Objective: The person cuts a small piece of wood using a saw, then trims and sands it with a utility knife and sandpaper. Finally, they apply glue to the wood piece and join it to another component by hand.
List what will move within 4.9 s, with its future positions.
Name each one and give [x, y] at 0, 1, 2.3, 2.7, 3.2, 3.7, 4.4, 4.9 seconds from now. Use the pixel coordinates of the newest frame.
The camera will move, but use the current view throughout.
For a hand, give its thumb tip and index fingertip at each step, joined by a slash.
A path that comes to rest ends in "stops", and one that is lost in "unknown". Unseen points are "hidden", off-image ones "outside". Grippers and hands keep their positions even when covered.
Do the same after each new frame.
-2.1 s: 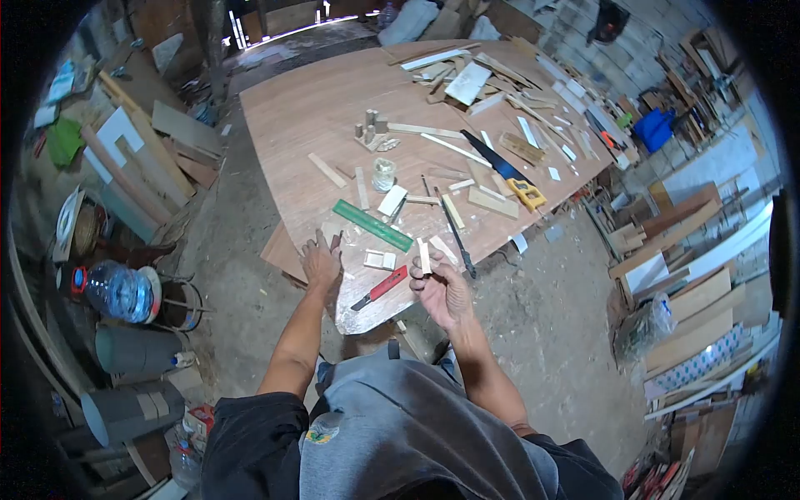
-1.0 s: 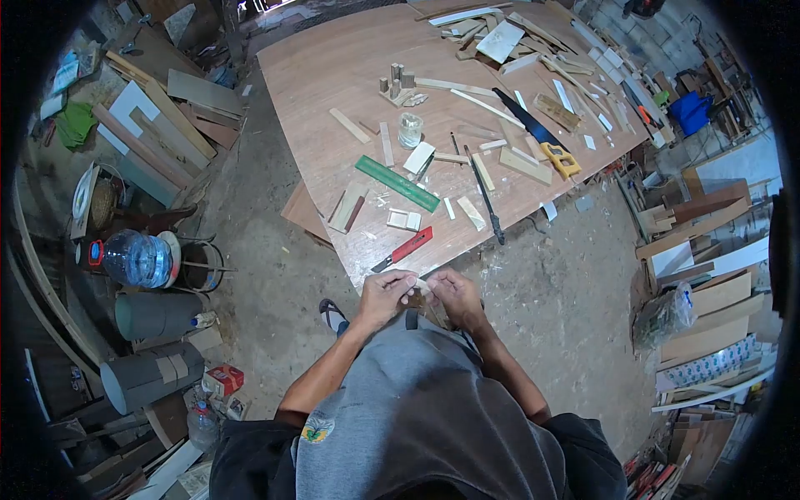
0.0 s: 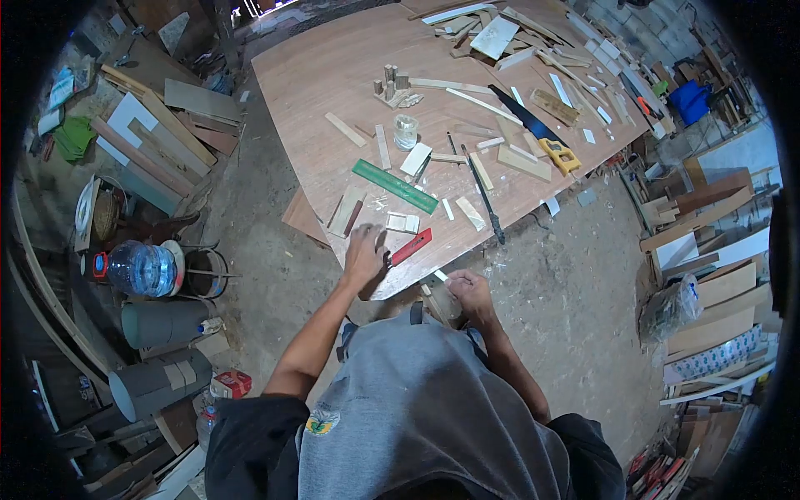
small flat wood strip: [441, 276] [446, 251] [443, 253] [445, 257] [478, 247] [462, 256] [456, 265] [458, 258]
small layered wooden model: [402, 222] [419, 248] [423, 251] [424, 255] [427, 258] [433, 263] [434, 266] [437, 270]
left hand: [382, 247]/[380, 226] [418, 272]/[419, 237] [418, 276]/[427, 236] [415, 276]/[428, 240] [420, 279]/[430, 242] [424, 285]/[435, 246] [425, 285]/[435, 246] [431, 289]/[438, 246]
right hand: [448, 282]/[447, 279] [457, 248]/[450, 232] [438, 276]/[445, 245] [438, 277]/[450, 251] [486, 243]/[473, 248] [466, 255]/[465, 236] [457, 281]/[456, 255] [468, 272]/[460, 250]

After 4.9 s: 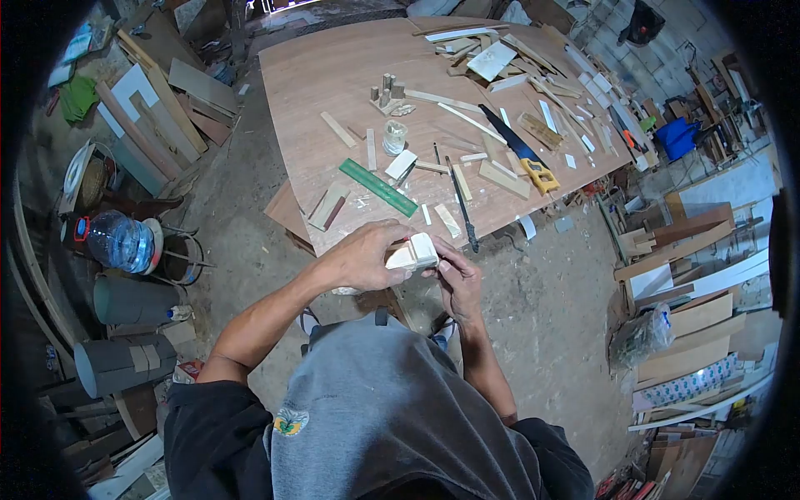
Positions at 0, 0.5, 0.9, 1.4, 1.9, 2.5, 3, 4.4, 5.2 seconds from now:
small flat wood strip: [432, 249] [435, 251] [430, 254] [426, 266] [424, 269] [406, 267] [408, 266] [410, 254] [405, 262]
small layered wooden model: [412, 252] [414, 253] [408, 252] [405, 260] [402, 262] [387, 261] [388, 260] [388, 261] [384, 270]
left hand: [404, 272]/[415, 234] [406, 275]/[417, 237] [399, 275]/[412, 237] [396, 281]/[415, 246] [386, 277]/[414, 247] [384, 284]/[400, 248] [387, 282]/[402, 246] [395, 260]/[401, 248] [388, 268]/[401, 255]
right hand: [441, 262]/[435, 242] [439, 267]/[439, 243] [429, 275]/[435, 251] [425, 285]/[433, 262] [419, 291]/[442, 248] [405, 287]/[413, 255] [406, 287]/[414, 264] [418, 261]/[413, 249] [413, 269]/[413, 258]

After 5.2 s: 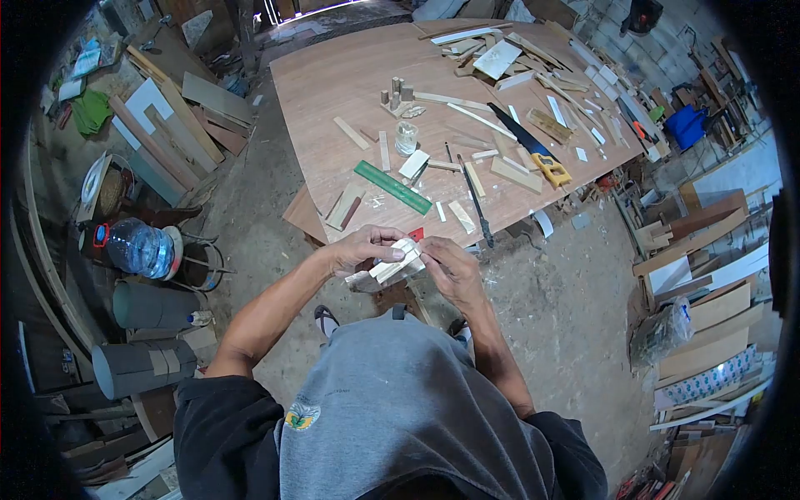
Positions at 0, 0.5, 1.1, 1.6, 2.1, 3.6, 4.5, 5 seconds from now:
small layered wooden model: [398, 260] [407, 250] [407, 243] [402, 252] [403, 253] [407, 246] [413, 232] [406, 223]
left hand: [401, 257]/[414, 246] [408, 269]/[416, 241] [408, 260]/[413, 228] [404, 248]/[412, 242] [409, 246]/[413, 240] [408, 253]/[415, 241] [415, 246]/[424, 227] [405, 235]/[416, 216]
right hand: [426, 258]/[425, 248] [425, 268]/[429, 249] [424, 264]/[428, 240] [422, 261]/[421, 241] [432, 259]/[436, 238] [425, 257]/[432, 237] [689, 428]/[654, 438] [676, 407]/[621, 432]

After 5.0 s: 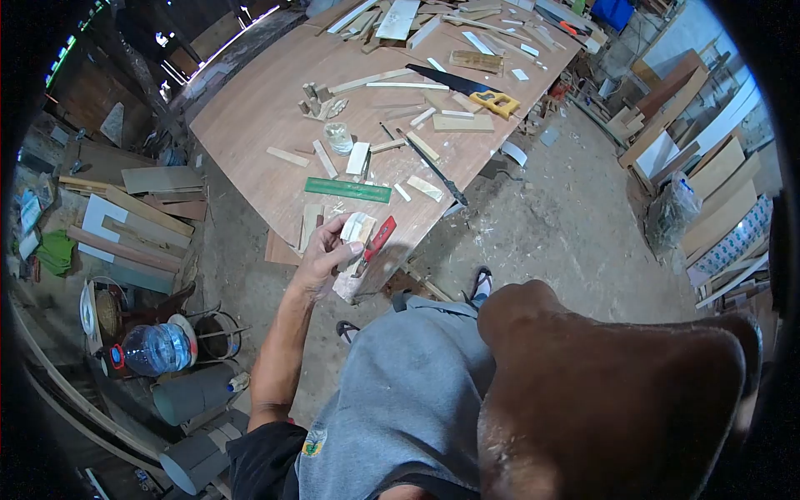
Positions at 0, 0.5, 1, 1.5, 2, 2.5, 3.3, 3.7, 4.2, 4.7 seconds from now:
small flat wood strip: hidden hidden [375, 235] [391, 242] [389, 243] stops
small layered wooden model: [356, 232] [353, 230] [352, 237] [360, 242] [369, 247] stops
left hand: [359, 247]/[365, 220] [355, 246]/[357, 216] [360, 259]/[358, 223] [365, 266]/[362, 225] [373, 274]/[372, 226] [375, 273]/[370, 226] [380, 275]/[376, 229] [381, 276]/[377, 231] [381, 273]/[376, 229] [378, 276]/[370, 223]
right hand: [673, 441]/[605, 464] [663, 261]/[566, 367] [372, 239]/[372, 226] [392, 225]/[388, 224] [390, 237]/[384, 228] [398, 262]/[383, 235] [399, 268]/[391, 241] [400, 267]/[395, 244] [399, 266]/[390, 240] [394, 263]/[387, 241]

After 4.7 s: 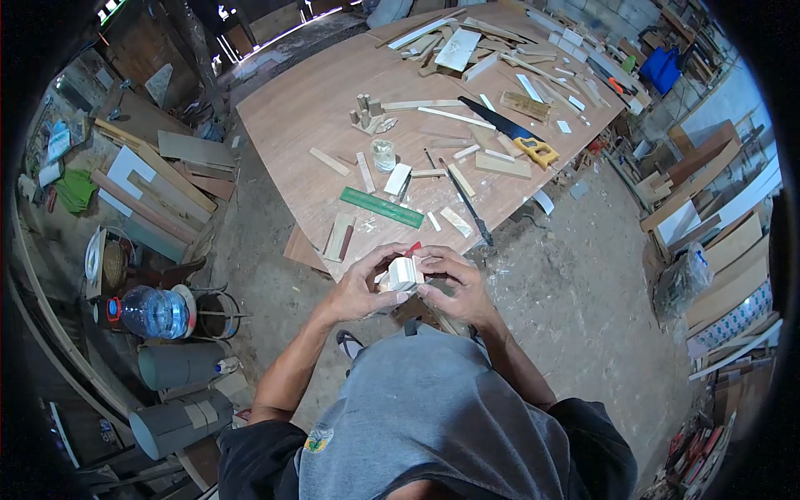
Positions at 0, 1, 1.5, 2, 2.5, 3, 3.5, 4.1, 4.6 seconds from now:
small flat wood strip: [418, 270] [412, 285] [408, 278] [399, 269] [397, 266] [399, 274] [398, 272] [405, 253] [421, 235]
small layered wooden model: [400, 275] [394, 287] [388, 284] [382, 274] [382, 270] [383, 275] [383, 274] [389, 258] [378, 259]
left hand: [407, 300]/[408, 248] [401, 309]/[399, 260] [394, 304]/[392, 263] [372, 271]/[383, 262] [386, 272]/[384, 254] [390, 280]/[385, 259] [390, 275]/[387, 256] [389, 263]/[382, 244] [380, 263]/[367, 248]
right hand: [423, 290]/[422, 269] [412, 302]/[410, 278] [406, 298]/[406, 274] [402, 287]/[397, 267] [399, 284]/[396, 264] [401, 293]/[398, 272] [397, 292]/[395, 252] [404, 275]/[396, 236] [424, 244]/[412, 225]

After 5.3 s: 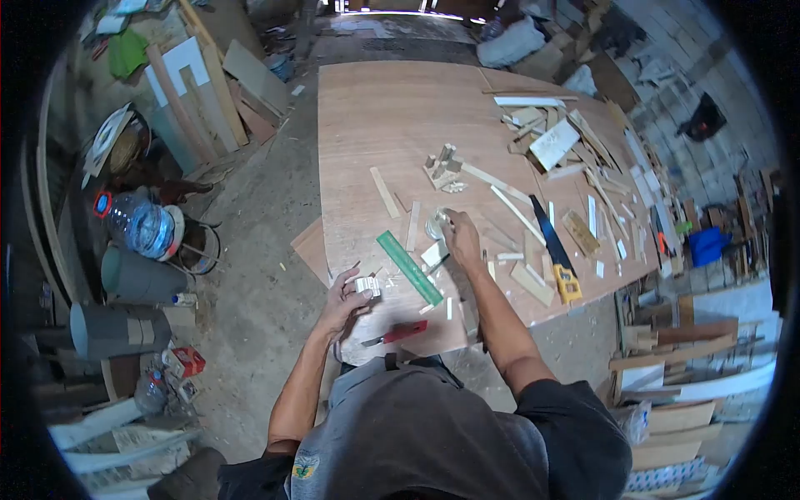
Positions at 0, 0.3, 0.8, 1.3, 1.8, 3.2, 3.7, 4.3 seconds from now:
small layered wooden model: [366, 287] [410, 259] [432, 243] [428, 234] [425, 228] stops
thin glue applicator stick: [440, 217] [445, 217] [447, 215] [465, 208] [459, 227] [456, 228] stops
left hand: [369, 292]/[359, 272] [415, 261]/[400, 247] [445, 247]/[429, 228] [433, 238]/[425, 222] [429, 234]/[422, 215] stops
right hand: [445, 227]/[449, 216] [447, 215]/[447, 213] [450, 215]/[450, 215] [476, 203]/[475, 203] [481, 236]/[480, 225] [480, 237]/[479, 227] [481, 237]/[477, 236] [483, 234]/[478, 237]

